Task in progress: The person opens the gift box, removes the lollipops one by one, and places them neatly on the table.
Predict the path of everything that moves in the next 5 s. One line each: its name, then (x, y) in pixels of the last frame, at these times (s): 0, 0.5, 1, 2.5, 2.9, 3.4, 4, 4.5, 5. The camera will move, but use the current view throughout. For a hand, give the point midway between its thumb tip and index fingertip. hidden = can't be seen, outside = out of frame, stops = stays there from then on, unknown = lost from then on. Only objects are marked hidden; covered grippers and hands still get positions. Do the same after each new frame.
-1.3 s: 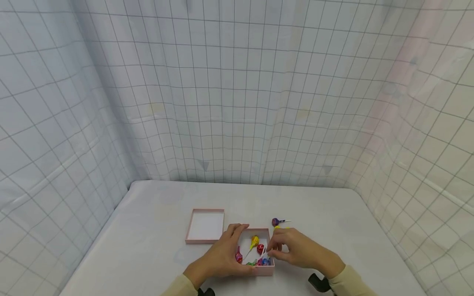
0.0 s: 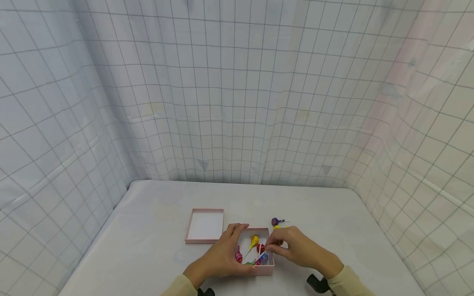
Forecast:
blue lollipop: (264, 257) (265, 255) (264, 251) (272, 236) (277, 238) (279, 243) stops
right hand: (258, 249) (259, 248) (262, 247) (274, 239) (279, 239) (282, 244) (285, 243) (285, 244) (278, 248)

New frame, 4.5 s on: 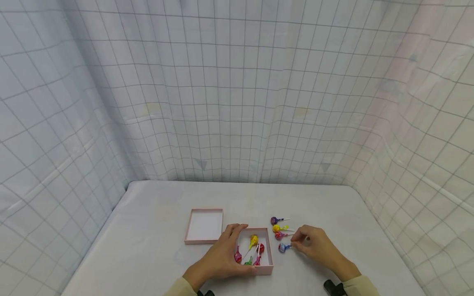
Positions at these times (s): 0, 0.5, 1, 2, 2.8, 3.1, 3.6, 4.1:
pink lollipop: (238, 257) (238, 257) (238, 257) (238, 260) (240, 260) (240, 258) (240, 248) (250, 241)
right hand: (285, 243) (277, 247) (259, 243) (233, 260) (232, 260) (233, 257) (233, 251) (242, 244)

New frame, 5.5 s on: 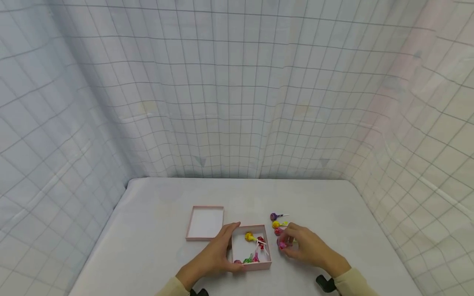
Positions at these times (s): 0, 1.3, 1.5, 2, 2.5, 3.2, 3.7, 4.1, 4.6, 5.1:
yellow lollipop: (250, 237) (250, 237) (250, 237) (250, 237) (248, 237) (243, 248) (246, 240) (248, 234) (256, 228) (271, 223)
right hand: (274, 247) (273, 250) (271, 247) (254, 237) (242, 242) (232, 252) (235, 242) (237, 237) (245, 231) (259, 225)

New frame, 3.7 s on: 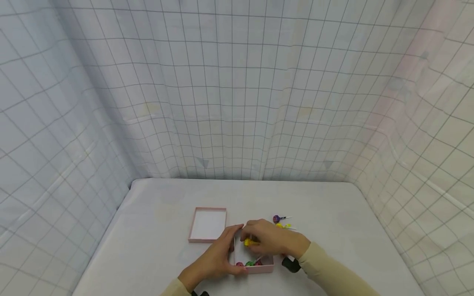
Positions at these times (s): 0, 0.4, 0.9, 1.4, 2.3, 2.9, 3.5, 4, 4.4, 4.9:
yellow lollipop: (249, 243) (250, 236) (259, 230) (274, 225) (298, 218) (303, 217) stops
right hand: (237, 244) (240, 239) (248, 234) (262, 227) (286, 220) (290, 219) (291, 219) (288, 217) (279, 222) (263, 230)

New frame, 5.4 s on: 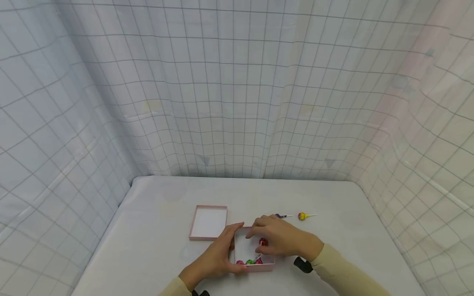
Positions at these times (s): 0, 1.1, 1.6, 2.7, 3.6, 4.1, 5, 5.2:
pink lollipop: (240, 262) (240, 257) (242, 257) (254, 241) (271, 227) (280, 224) (301, 221) (303, 222)
right hand: (245, 244) (236, 257) (235, 252) (246, 241) (260, 230) (271, 225) (292, 222) (294, 222)

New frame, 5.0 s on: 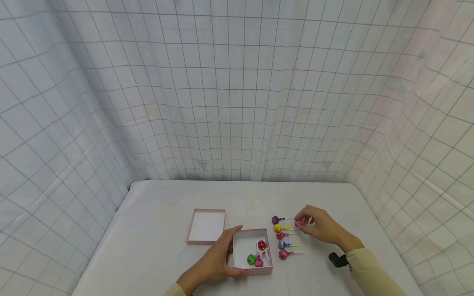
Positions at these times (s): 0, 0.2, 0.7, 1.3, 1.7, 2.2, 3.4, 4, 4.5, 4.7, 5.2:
right hand: (290, 224) (292, 224) (293, 226) (295, 227) (295, 226) (288, 226) (248, 248) (240, 261) (240, 263) (239, 261) (241, 254)

